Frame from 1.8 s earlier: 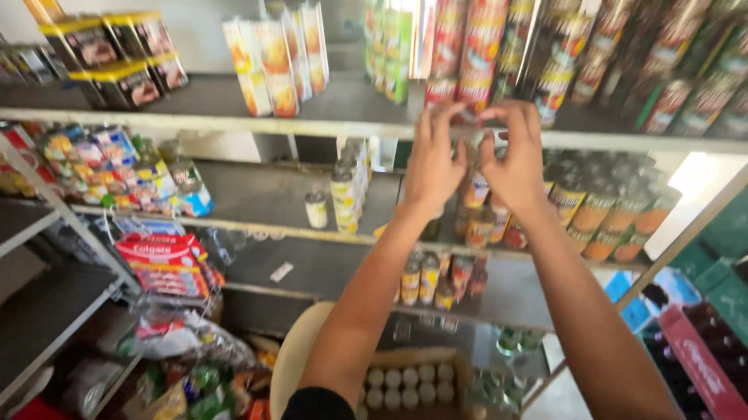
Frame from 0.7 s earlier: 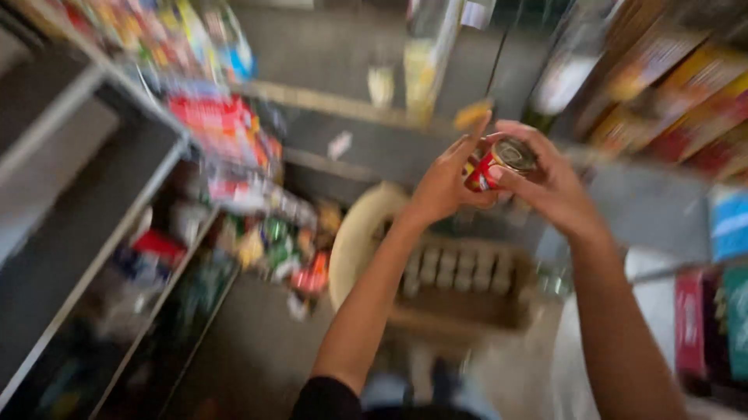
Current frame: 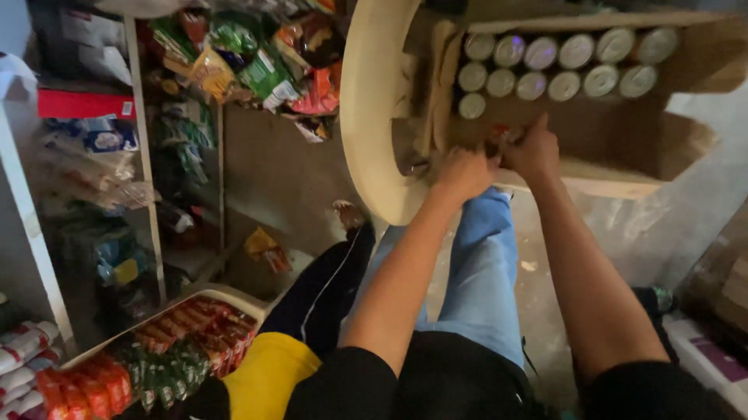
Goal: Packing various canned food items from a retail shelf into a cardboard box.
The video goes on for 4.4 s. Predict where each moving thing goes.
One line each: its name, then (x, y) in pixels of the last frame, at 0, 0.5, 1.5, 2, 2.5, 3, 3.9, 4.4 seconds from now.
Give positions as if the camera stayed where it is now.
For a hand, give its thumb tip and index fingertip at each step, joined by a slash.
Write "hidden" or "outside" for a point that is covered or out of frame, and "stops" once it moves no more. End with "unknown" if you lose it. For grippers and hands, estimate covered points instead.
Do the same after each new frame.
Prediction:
red Family sardine can: (503, 140) (467, 132) hidden hidden hidden hidden hidden hidden
red Family sardine can: hidden hidden hidden hidden hidden hidden (630, 130) (512, 108)
left hand: (490, 162)/(481, 150) (488, 157)/(485, 155) (675, 77)/(680, 30) unknown
right hand: (498, 135)/(532, 120) (469, 135)/(470, 131) (681, 84)/(698, 56) unknown

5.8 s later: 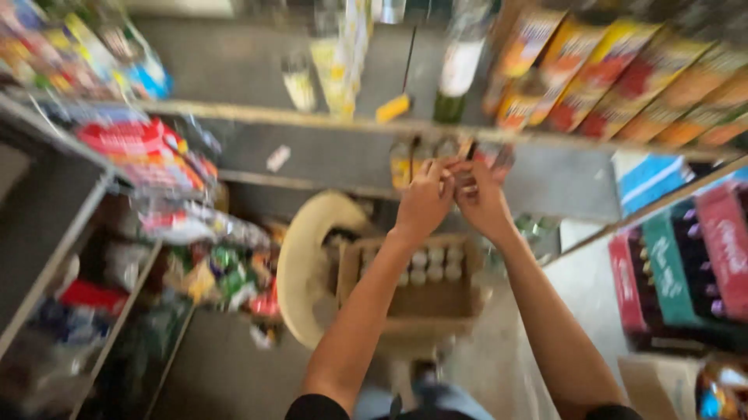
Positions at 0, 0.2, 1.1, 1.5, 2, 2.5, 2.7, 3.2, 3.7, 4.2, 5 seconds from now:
red Family sardine can: hidden hidden outside (519, 88) (424, 277) (404, 309) (391, 309) (388, 304) (388, 304) hidden hidden
left hand: (451, 178)/(455, 161) (524, 59)/(539, 18) outside (460, 93)/(493, 81) (410, 284)/(409, 289) (400, 308)/(385, 304) (391, 315)/(383, 309) (382, 316)/(377, 309) (383, 309)/(377, 305) (433, 224)/(430, 201) (526, 49)/outside
right hand: (455, 187)/(455, 169) (532, 60)/(539, 40) outside (492, 121)/(554, 33) (424, 291)/(433, 273) (404, 311)/(410, 311) (398, 310)/(400, 308) (399, 313)/(398, 308) (399, 309)/(401, 303) (438, 228)/(437, 207) outside

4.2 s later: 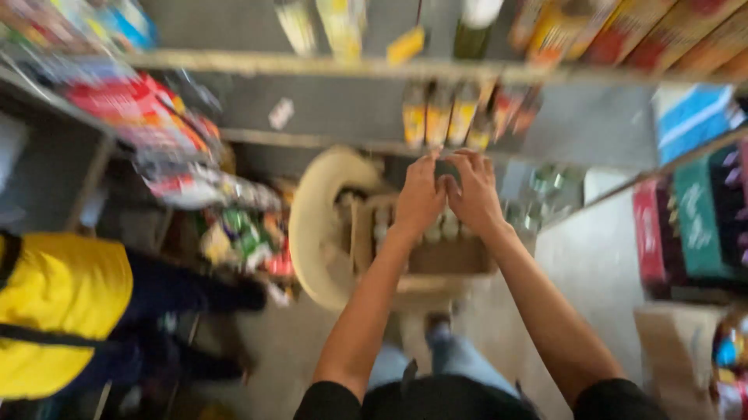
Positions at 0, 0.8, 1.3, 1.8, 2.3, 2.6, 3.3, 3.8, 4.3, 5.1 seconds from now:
red Family sardine can: hidden outside outside (437, 216) (433, 256) (427, 255) (420, 247) stops
left hand: (443, 179)/(440, 153) outside outside (418, 202)/(424, 212) (422, 268)/(410, 253) (421, 274)/(414, 253) (416, 251)/(415, 231) (497, 105)/(508, 76) outside outside
right hand: (449, 183)/(448, 159) outside outside (431, 221)/(437, 201) (434, 262)/(444, 254) (433, 260)/(431, 254) (432, 248)/(435, 239) (505, 105)/(508, 90) unknown

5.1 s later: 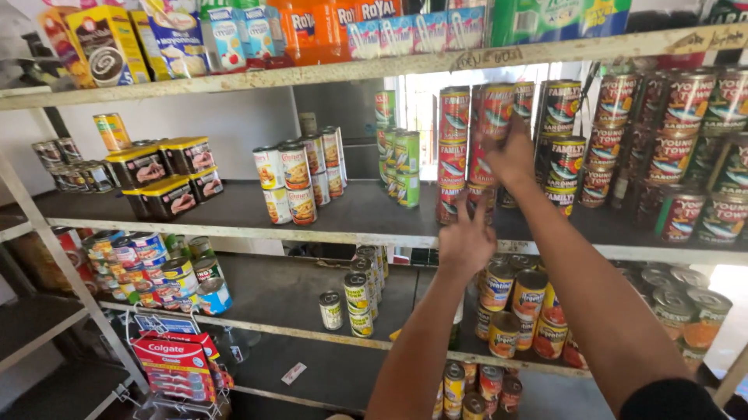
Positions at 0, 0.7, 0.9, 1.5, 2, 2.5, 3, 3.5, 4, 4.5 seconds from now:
red Family sardine can: (496, 111) (518, 168) (529, 159) (459, 386) outside outside outside outside hidden hidden
red Family sardine can: (485, 160) (504, 213) (504, 213) hidden hidden hidden hidden hidden hidden (494, 221)
left hand: (489, 229)/(482, 191) (488, 228)/(471, 187) (487, 226)/(469, 188) (435, 379)/(453, 387) outside outside outside outside outside (485, 274)/(482, 236)
right hand: (479, 137)/(503, 117) (497, 190)/(520, 172) (504, 184)/(526, 160) (463, 403)/(482, 361) outside outside outside outside outside (502, 252)/(498, 224)

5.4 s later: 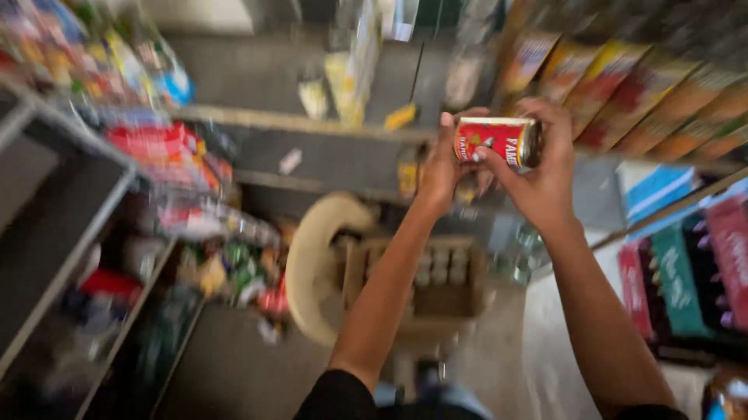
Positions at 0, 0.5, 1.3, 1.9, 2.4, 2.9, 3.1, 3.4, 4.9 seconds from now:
red Family sardine can: (497, 141) (447, 289) (433, 294) (428, 290) stops
red Family sardine can: outside outside outside outside outside outside outside outside (433, 295)
left hand: (442, 116)/(477, 111) (431, 282)/(434, 294) (422, 312)/(415, 289) (421, 290)/(416, 269) (470, 169)/(469, 143) outside outside outside (420, 305)/(414, 293)
right hand: (485, 149)/(543, 108) (443, 286)/(446, 274) (430, 297)/(433, 286) (435, 279)/(444, 257) (476, 174)/(480, 147) outside outside outside (429, 292)/(436, 291)

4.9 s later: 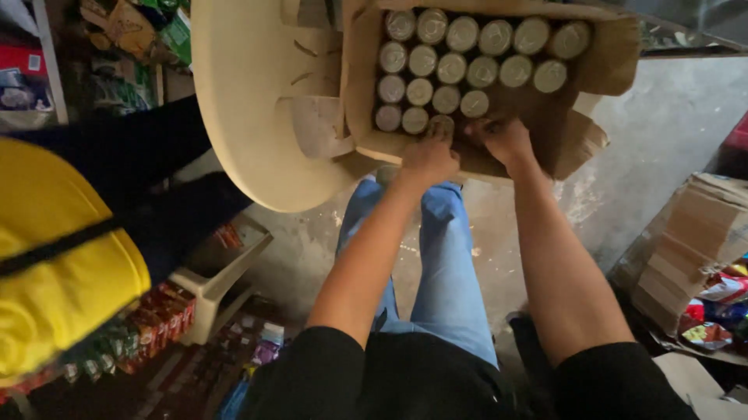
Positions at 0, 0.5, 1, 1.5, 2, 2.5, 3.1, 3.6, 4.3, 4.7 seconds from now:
red Family sardine can: hidden hidden hidden hidden hidden hidden hidden hidden (575, 130) (534, 104)
left hand: (453, 153)/(448, 126) (448, 160)/(442, 135) (450, 153)/(443, 130) (535, 113)/(550, 60) unknown
right hand: (473, 125)/(483, 121) (471, 141)/(477, 129) (465, 135)/(482, 130) (551, 130)/(567, 87) unknown

